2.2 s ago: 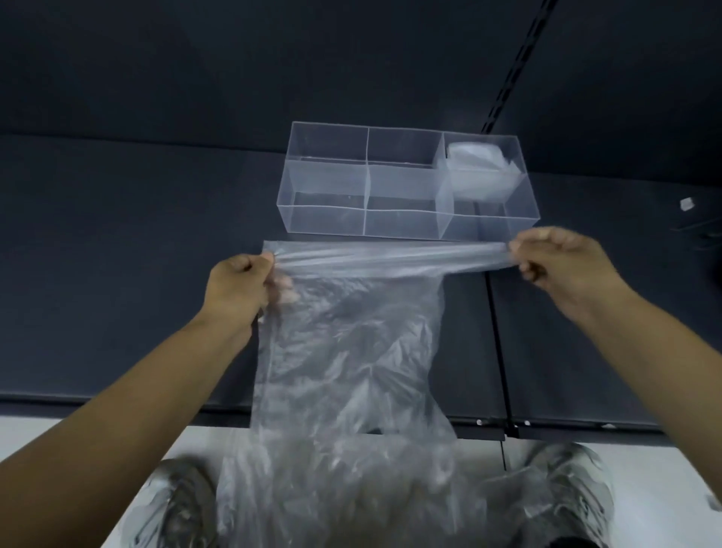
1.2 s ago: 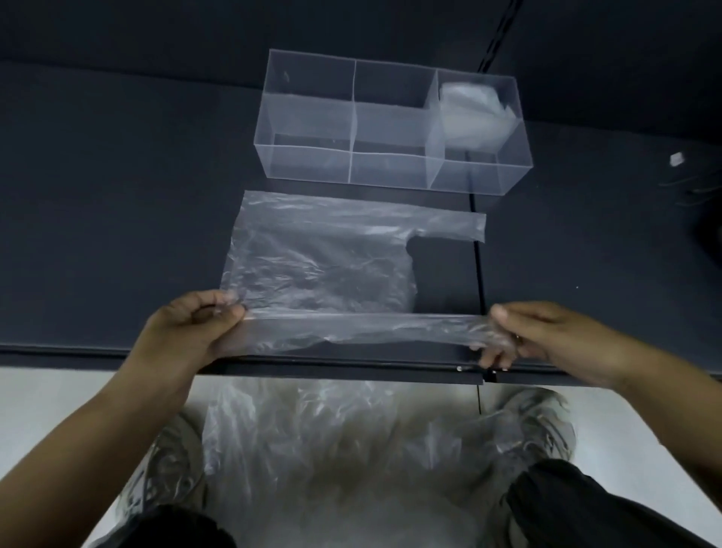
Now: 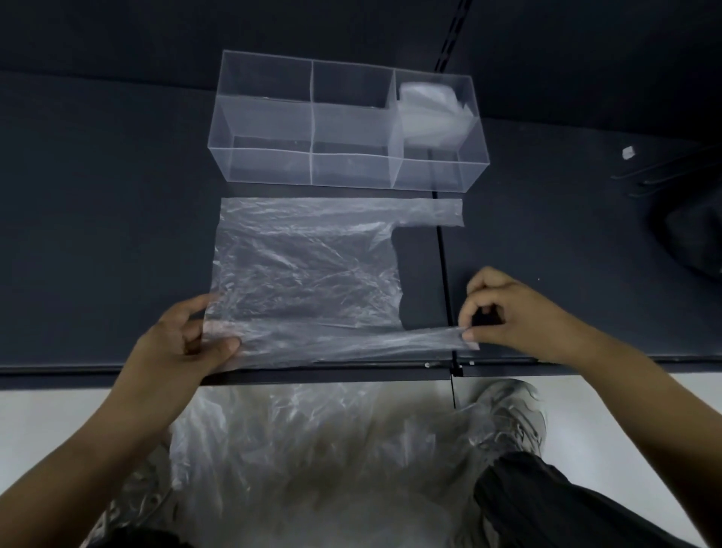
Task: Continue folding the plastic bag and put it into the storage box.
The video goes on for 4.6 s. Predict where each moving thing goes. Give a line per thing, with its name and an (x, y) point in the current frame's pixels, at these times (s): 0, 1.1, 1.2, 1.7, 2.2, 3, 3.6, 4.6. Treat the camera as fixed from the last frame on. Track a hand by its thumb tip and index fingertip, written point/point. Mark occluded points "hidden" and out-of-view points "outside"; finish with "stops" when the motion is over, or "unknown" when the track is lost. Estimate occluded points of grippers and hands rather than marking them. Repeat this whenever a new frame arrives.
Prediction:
translucent plastic bag: (314, 282) (322, 282) (322, 282) (328, 289) (337, 299) (331, 281) (322, 290) (309, 259)
left hand: (234, 343)/(225, 294) (231, 338)/(222, 307) (232, 338)/(223, 307) (237, 344)/(228, 310) (218, 258)/(213, 251) (258, 298)/(236, 267) (271, 414)/(271, 342) (204, 232)/(206, 246)
right hand: (459, 342)/(461, 335) (474, 249)/(470, 262) (467, 260)/(454, 258) (490, 298)/(497, 271) (466, 287)/(466, 259) (254, 312)/(259, 261) (397, 315)/(413, 266) (445, 225)/(445, 233)

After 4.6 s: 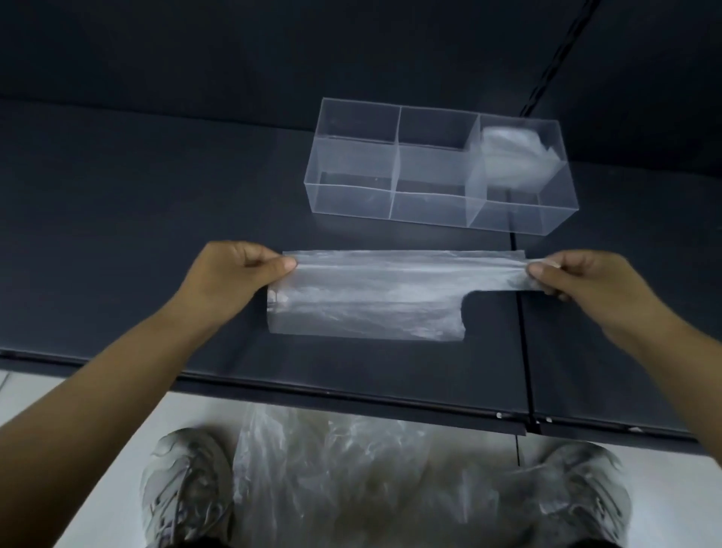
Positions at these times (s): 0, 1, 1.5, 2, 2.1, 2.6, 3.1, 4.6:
translucent plastic bag: (384, 292) (399, 285) (386, 291) (388, 285) (389, 286) (390, 286) (386, 283) (399, 287)
left hand: (294, 260)/(294, 272) (341, 312)/(330, 261) (348, 318)/(324, 260) (373, 346)/(365, 298) (364, 328)/(369, 303) (356, 327)/(364, 318) (284, 285)/(286, 290) (382, 344)/(364, 296)
right hand: (526, 269)/(526, 277) (317, 293)/(322, 247) (444, 304)/(452, 262) (456, 320)/(458, 329) (462, 315)/(465, 321) (430, 317)/(420, 313) (437, 275)/(445, 283) (512, 272)/(522, 279)

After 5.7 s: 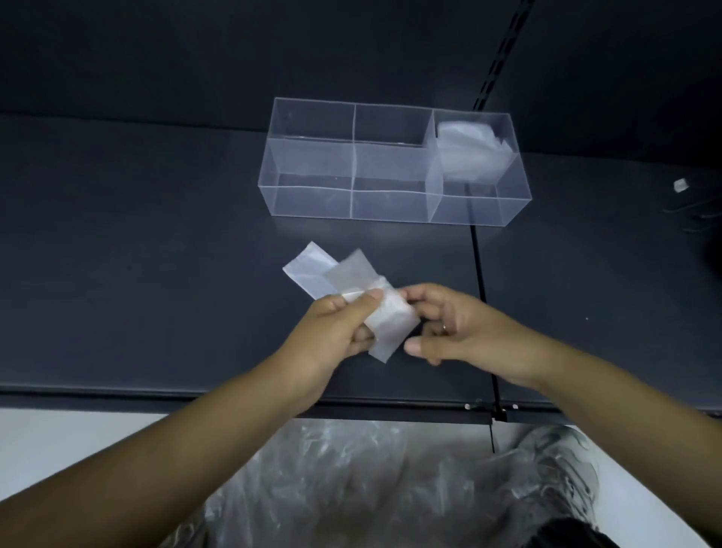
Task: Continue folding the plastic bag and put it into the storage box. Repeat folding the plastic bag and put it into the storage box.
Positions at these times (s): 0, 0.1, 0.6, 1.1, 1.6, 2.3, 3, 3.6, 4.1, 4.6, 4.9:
translucent plastic bag: (361, 288) (362, 296) (364, 308) (357, 290) (348, 286) (350, 288) (374, 284) (469, 133) stops
translucent plastic bag: hidden hidden hidden hidden hidden hidden hidden hidden hidden (407, 485) (382, 508)
left hand: (377, 293)/(399, 301) (369, 292)/(390, 295) (307, 236)/(312, 226) (385, 325)/(385, 305) (331, 270)/(347, 271) (360, 310)/(342, 253) (369, 274)/(365, 259) (389, 212)/(378, 168) (311, 345)/(294, 294) (297, 355)/(282, 302) (302, 348)/(294, 304)
right hand: (401, 346)/(386, 304) (400, 335)/(395, 313) (407, 332)/(412, 315) (411, 294)/(410, 287) (369, 290)/(376, 275) (369, 286)/(370, 275) (387, 273)/(388, 237) (489, 128)/(499, 129) (390, 311)/(400, 313) (430, 504)/(436, 500) (384, 457)/(387, 458)

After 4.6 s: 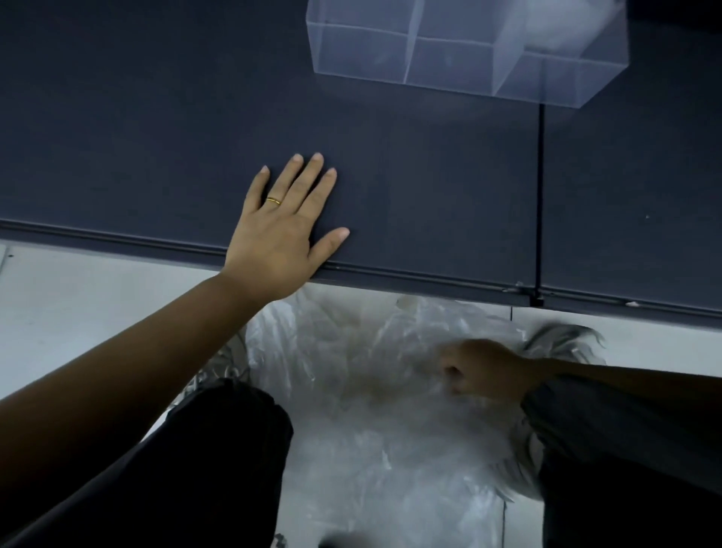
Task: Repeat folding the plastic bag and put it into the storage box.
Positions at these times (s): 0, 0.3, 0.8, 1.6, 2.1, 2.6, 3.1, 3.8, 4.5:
translucent plastic bag: (429, 362) (422, 359) (436, 205) (465, 210) (460, 195) (454, 239) (360, 217) (357, 202) (438, 184)
left hand: (343, 225)/(326, 172) (352, 212)/(339, 174) (389, 165)/(394, 153) (428, 193)/(397, 103) (374, 103)/(373, 135) (396, 85)/(365, 64) (309, 98)/(310, 131) (279, 76)/(287, 115) (355, 198)/(339, 164)
right hand: (448, 378)/(455, 375) (430, 316)/(429, 322) (537, 120)/(523, 155) (531, 208)/(529, 118) (574, 151)/(569, 176) (552, 67)/(540, 118) (573, 139)/(571, 149) (538, 123)/(541, 142) (605, 190)/(563, 232)

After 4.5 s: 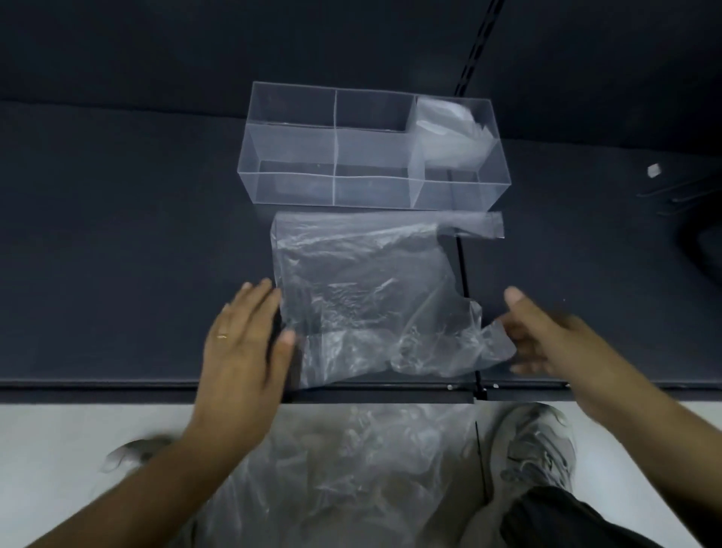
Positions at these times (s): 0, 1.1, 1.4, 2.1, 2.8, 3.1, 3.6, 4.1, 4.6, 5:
translucent plastic bag: (367, 296) (359, 309) (345, 307) (338, 303) (322, 300) (358, 290) (347, 301) (349, 294) (347, 283) (351, 279)
left hand: (287, 321)/(274, 286) (296, 404)/(317, 375) (281, 371)/(295, 377) (238, 270)/(230, 265) (298, 334)/(266, 276) (299, 337)/(266, 282) (306, 341)/(270, 269) (341, 357)/(334, 311) (310, 305)/(329, 293) (212, 259)/(218, 248)
right hand: (506, 296)/(487, 328) (349, 444)/(339, 376) (426, 372)/(426, 376) (463, 267)/(473, 276) (339, 289)/(333, 246) (289, 322)/(295, 271) (428, 305)/(437, 259) (415, 321)/(419, 329) (386, 294)/(389, 300) (393, 272)/(403, 287)

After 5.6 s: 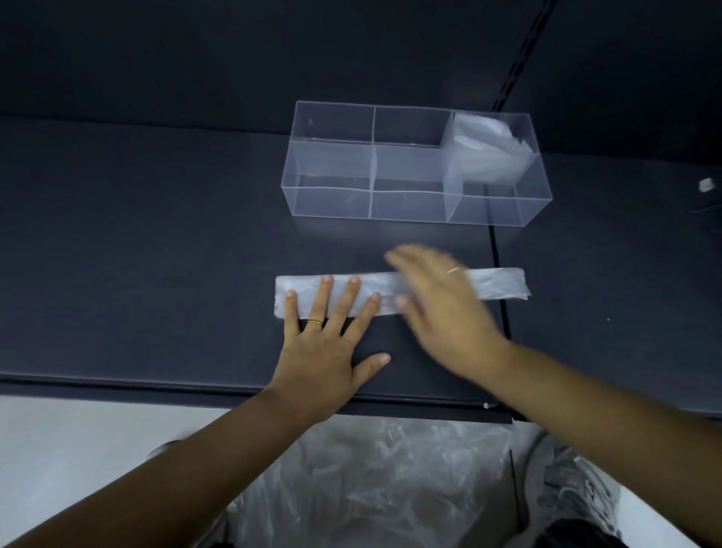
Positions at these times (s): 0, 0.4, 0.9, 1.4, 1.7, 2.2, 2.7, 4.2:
translucent plastic bag: (386, 293) (398, 292) (394, 292) (408, 317) (404, 320) (401, 320) (400, 317) (401, 304)
left hand: (385, 353)/(369, 300) (383, 355)/(367, 309) (380, 355)/(367, 303) (496, 422)/(466, 304) (431, 344)/(457, 325) (386, 279)/(394, 286) (401, 374)/(398, 369) (411, 338)/(420, 325)
right hand: (403, 298)/(393, 254) (447, 324)/(459, 266) (495, 285)/(505, 293) (505, 389)/(478, 360) (487, 323)/(457, 294) (438, 356)/(448, 347) (437, 353)/(448, 346) (453, 352)/(448, 297)

